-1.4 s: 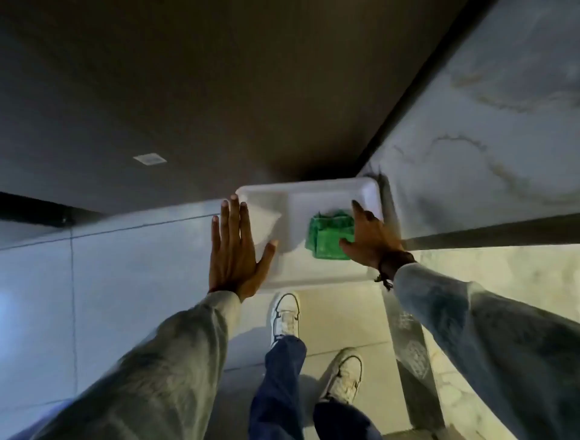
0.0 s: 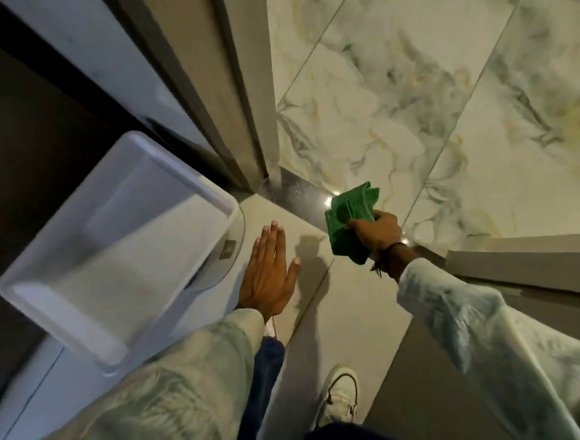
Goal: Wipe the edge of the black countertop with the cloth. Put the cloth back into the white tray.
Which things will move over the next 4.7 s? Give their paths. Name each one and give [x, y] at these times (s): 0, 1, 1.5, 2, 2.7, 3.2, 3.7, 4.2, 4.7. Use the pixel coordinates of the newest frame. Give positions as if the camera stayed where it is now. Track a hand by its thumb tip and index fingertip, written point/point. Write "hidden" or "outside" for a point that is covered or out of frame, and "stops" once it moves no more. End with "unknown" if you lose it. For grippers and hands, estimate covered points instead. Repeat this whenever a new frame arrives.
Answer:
green cloth: [350, 222] [280, 196] [310, 187] [331, 200] [374, 247] [373, 241] [338, 211] [399, 247] [343, 233]
left hand: [298, 258]/[280, 228] [272, 229]/[255, 215] [272, 229]/[255, 213] [289, 229]/[269, 216] [290, 229]/[269, 215] [291, 229]/[269, 216] [291, 229]/[269, 216] [290, 229]/[269, 216] [281, 255]/[264, 224]
right hand: [344, 224]/[351, 219] [281, 202]/[289, 180] [310, 188]/[324, 172] [323, 203]/[341, 190] [373, 251]/[391, 239] [373, 245]/[392, 233] [326, 214]/[352, 205] [385, 241]/[406, 245] [337, 225]/[334, 230]

